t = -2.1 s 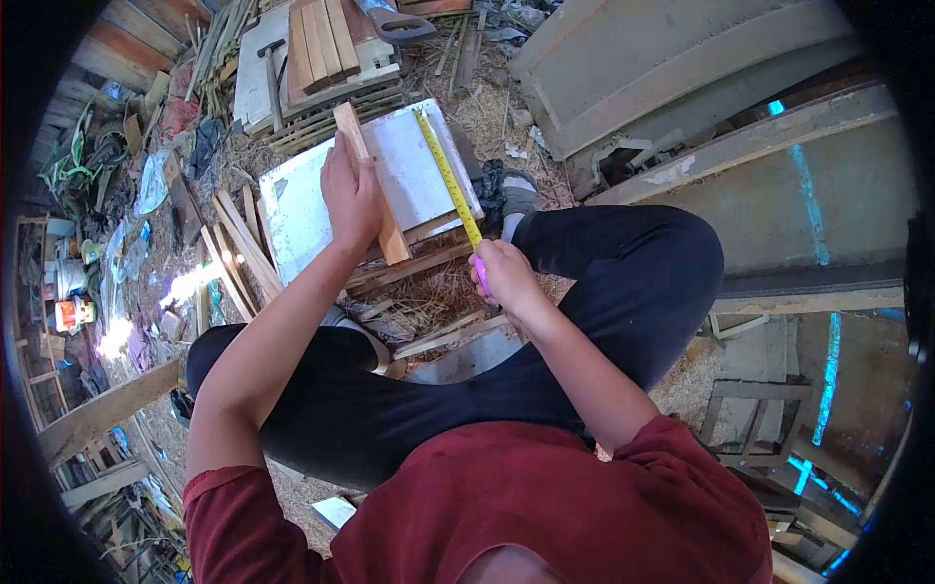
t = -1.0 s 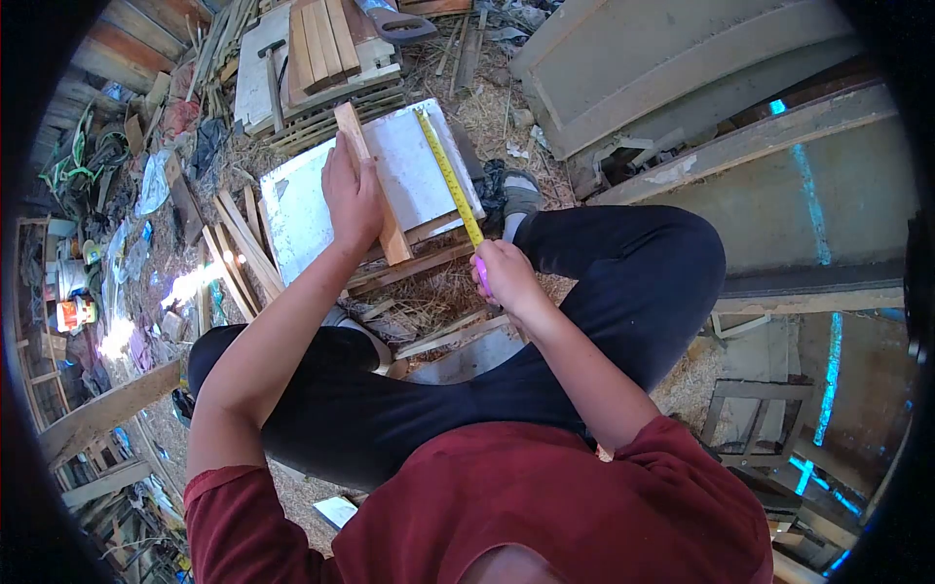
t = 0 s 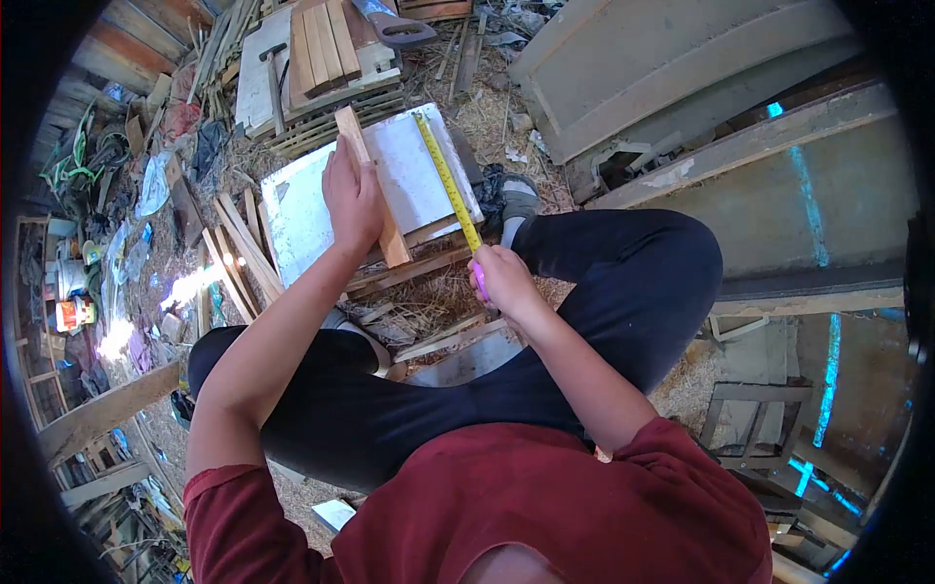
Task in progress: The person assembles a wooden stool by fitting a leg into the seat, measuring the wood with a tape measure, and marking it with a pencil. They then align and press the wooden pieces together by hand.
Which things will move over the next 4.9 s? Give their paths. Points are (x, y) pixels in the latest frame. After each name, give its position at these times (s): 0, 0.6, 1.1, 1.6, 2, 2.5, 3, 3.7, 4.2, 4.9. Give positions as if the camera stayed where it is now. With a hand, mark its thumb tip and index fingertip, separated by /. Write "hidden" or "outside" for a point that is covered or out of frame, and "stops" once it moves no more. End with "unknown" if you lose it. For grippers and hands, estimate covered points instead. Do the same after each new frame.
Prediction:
pink and blue tape measure: (479, 276) (478, 276) (477, 277) (476, 276) (475, 275) (478, 188) (422, 97) (440, 102) (443, 111) (395, 156)
square wooden leg: (375, 187) (375, 187) (375, 185) (371, 185) (367, 186) (361, 187) (353, 167) (353, 167) (353, 167) (214, 216)
right hand: (476, 254)/(471, 267) (474, 252)/(469, 266) (473, 251)/(469, 266) (472, 250)/(467, 263) (470, 250)/(465, 263) (464, 151)/(456, 174) (413, 68)/(411, 90) (437, 77)/(441, 100) (439, 82)/(440, 116) (377, 130)/(387, 157)

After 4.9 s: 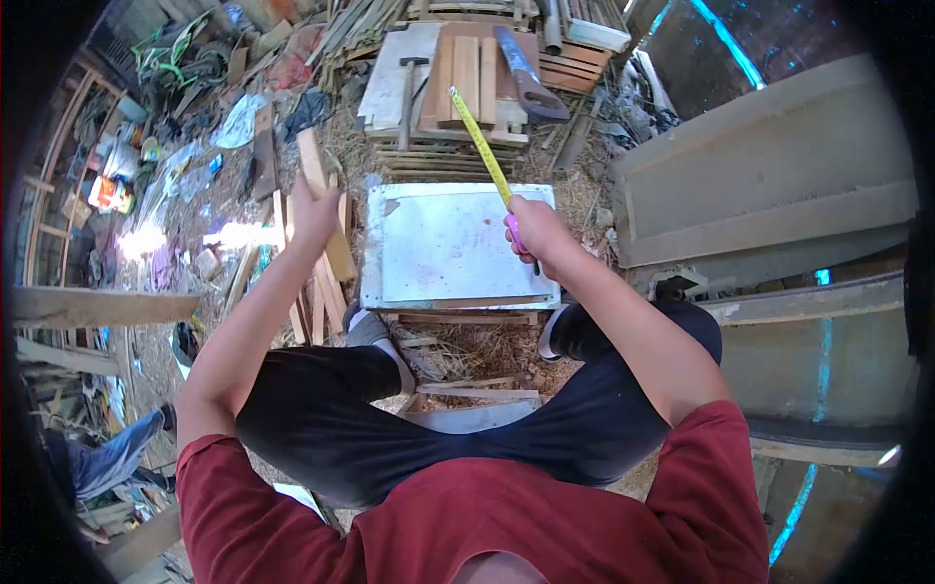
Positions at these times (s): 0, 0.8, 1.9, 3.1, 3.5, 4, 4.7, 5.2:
pink and blue tape measure: (516, 231) (527, 229) (574, 231) (457, 241) (447, 226) (490, 204) (499, 90) (509, 94)
square wooden leg: (326, 204) (343, 254) stops
left hand: (337, 190)/(318, 173) (392, 187)/(373, 151) (495, 222)/(481, 168) (420, 204)/(424, 207) (406, 193)/(413, 203) (410, 180)/(411, 171) (404, 173)/(406, 162) (397, 166)/(401, 157)
right hand: (510, 202)/(508, 227) (517, 203)/(514, 222) (580, 201)/(569, 223) (439, 255)/(417, 217) (428, 237)/(399, 204) (464, 180)/(467, 177) (496, 94)/(497, 73) (483, 126)/(491, 118)

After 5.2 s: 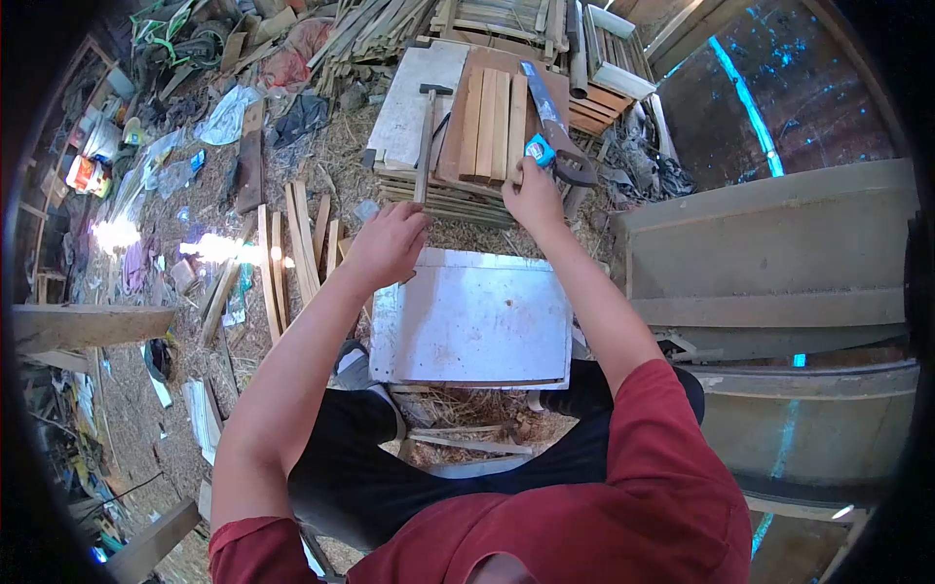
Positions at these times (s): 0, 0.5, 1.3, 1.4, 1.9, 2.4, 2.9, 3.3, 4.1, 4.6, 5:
square wooden leg: (517, 126) (516, 122) (521, 128) (521, 139) (495, 316) (483, 355) (481, 352) (482, 352) (476, 352) stops
left hand: (420, 235)/(424, 222) (418, 257)/(419, 238) (404, 264)/(409, 242) (401, 261)/(407, 238) (423, 378)/(434, 300) (403, 391)/(415, 369) (388, 375)/(390, 361) stops
right hand: (511, 188)/(520, 180) (500, 187)/(510, 161) (518, 159)/(523, 157) (520, 155)/(512, 154) (550, 370)/(554, 338) (551, 392)/(551, 370) (562, 389)/(560, 365) (570, 390)/(565, 368) (561, 386)/(562, 375) (548, 391)/(545, 371) (533, 394)/(529, 377)

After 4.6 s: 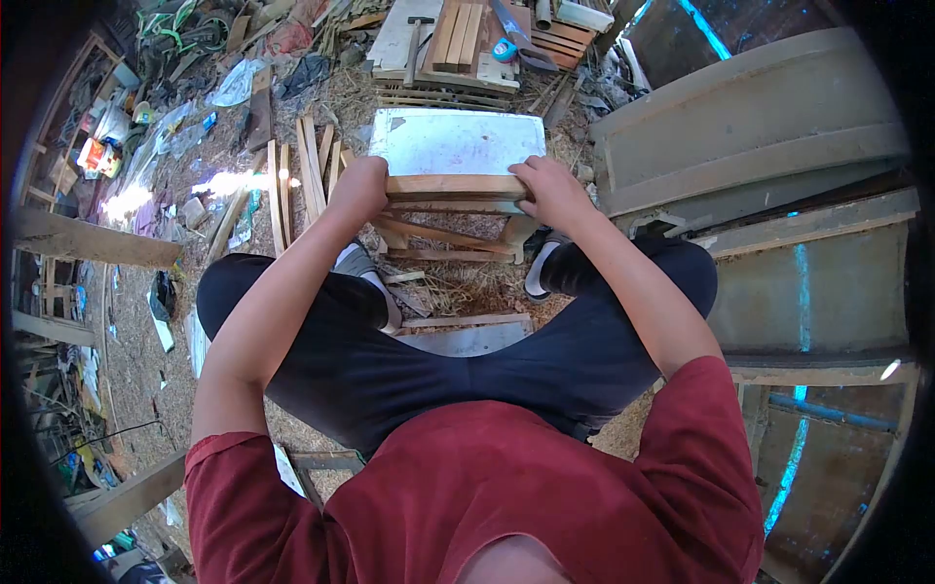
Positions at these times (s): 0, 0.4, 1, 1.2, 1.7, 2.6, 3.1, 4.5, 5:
square wooden leg: (457, 187) (453, 186) (451, 187) (447, 188) (449, 186) (447, 185) (448, 186) (450, 186) (466, 160)
left hand: (376, 187)/(379, 183) (375, 189)/(378, 183) (379, 195)/(380, 182) (376, 192)/(380, 181) (374, 188)/(380, 182) (375, 192)/(379, 182) (388, 185)/(393, 175) (386, 190)/(393, 183) (427, 191)/(410, 107)
right hand: (527, 200)/(519, 174) (513, 203)/(505, 179) (516, 200)/(510, 187) (513, 201)/(506, 183) (506, 201)/(498, 174) (497, 202)/(492, 178) (504, 203)/(497, 175) (503, 202)/(493, 176) (512, 194)/(506, 165)

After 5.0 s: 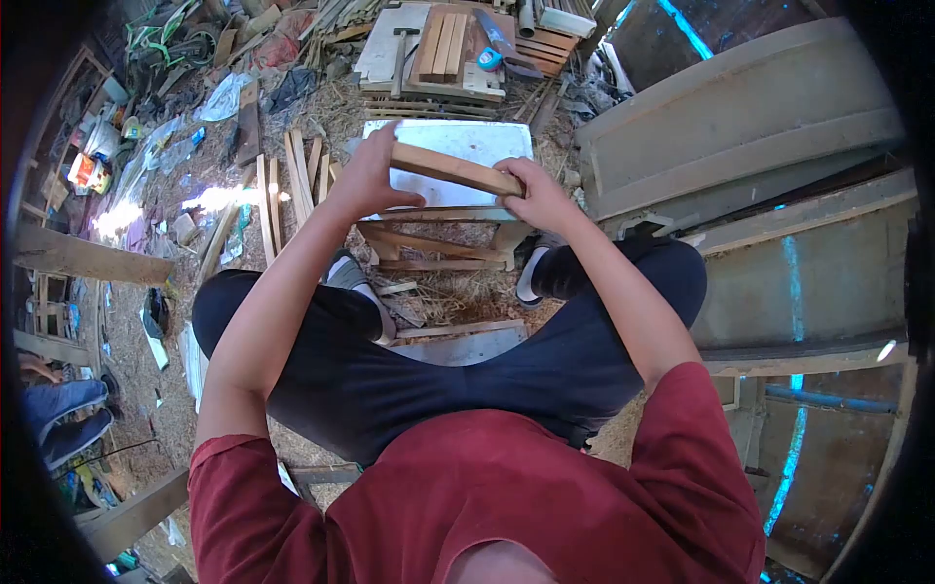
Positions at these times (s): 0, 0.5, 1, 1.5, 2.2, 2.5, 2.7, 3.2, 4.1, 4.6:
square wooden leg: (456, 169) (577, 142) (586, 154) (599, 177) (547, 294) (546, 305) (544, 315) (542, 321) (570, 231) (597, 167)
white rectangular seat board: (454, 152) (455, 169) (466, 163) (481, 145) (505, 168) (509, 166) (508, 161) (518, 157) (536, 126) (537, 62)
left hand: (418, 201)/(400, 118) (443, 217)/(446, 160) (447, 204)/(448, 177) (474, 169)/(483, 143) (494, 197)/(509, 180) (496, 200)/(514, 180) (501, 191)/(519, 175) (508, 188)/(529, 172) (503, 142)/(542, 119) (478, 74)/(543, 54)
right hand: (502, 201)/(495, 173) (550, 185)/(561, 160) (562, 188)/(579, 161) (574, 197)/(583, 174) (542, 298)/(544, 287) (538, 316)/(542, 298) (540, 332)/(547, 307) (540, 341)/(546, 316) (555, 231)/(566, 222) (584, 125)/(585, 89)

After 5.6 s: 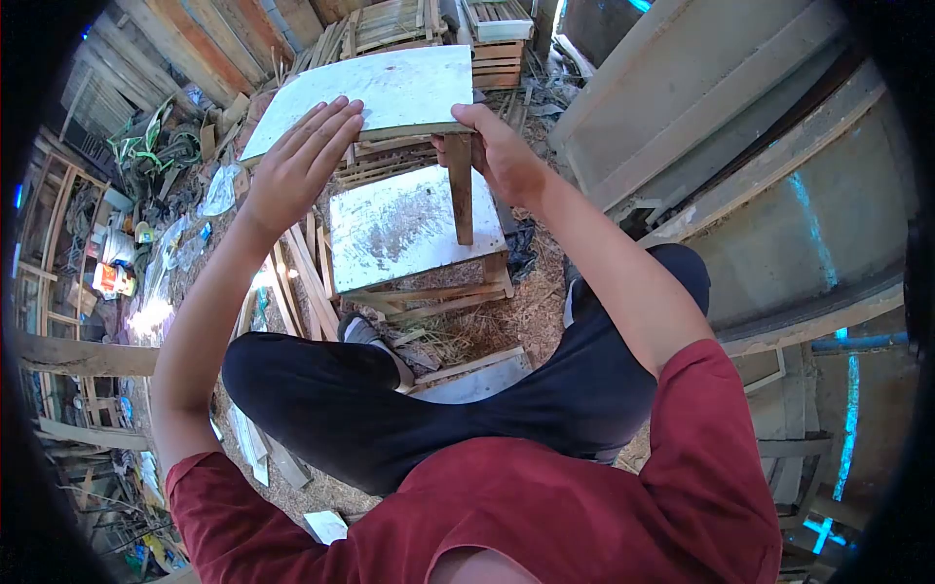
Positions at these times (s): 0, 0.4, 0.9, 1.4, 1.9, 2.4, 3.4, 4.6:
left hand: (339, 152)/(362, 111) (343, 154)/(368, 118) (368, 146)/(401, 102) (376, 146)/(439, 106) (360, 150)/(427, 106) (362, 148)/(430, 106) (367, 146)/(438, 105) (360, 149)/(435, 106)
right hand: (456, 106)/(432, 117) (459, 111)/(437, 118) (464, 112)/(443, 123) (455, 117)/(433, 129) (444, 113)/(418, 122) (446, 109)/(416, 119) (448, 111)/(422, 123) (456, 151)/(447, 113)

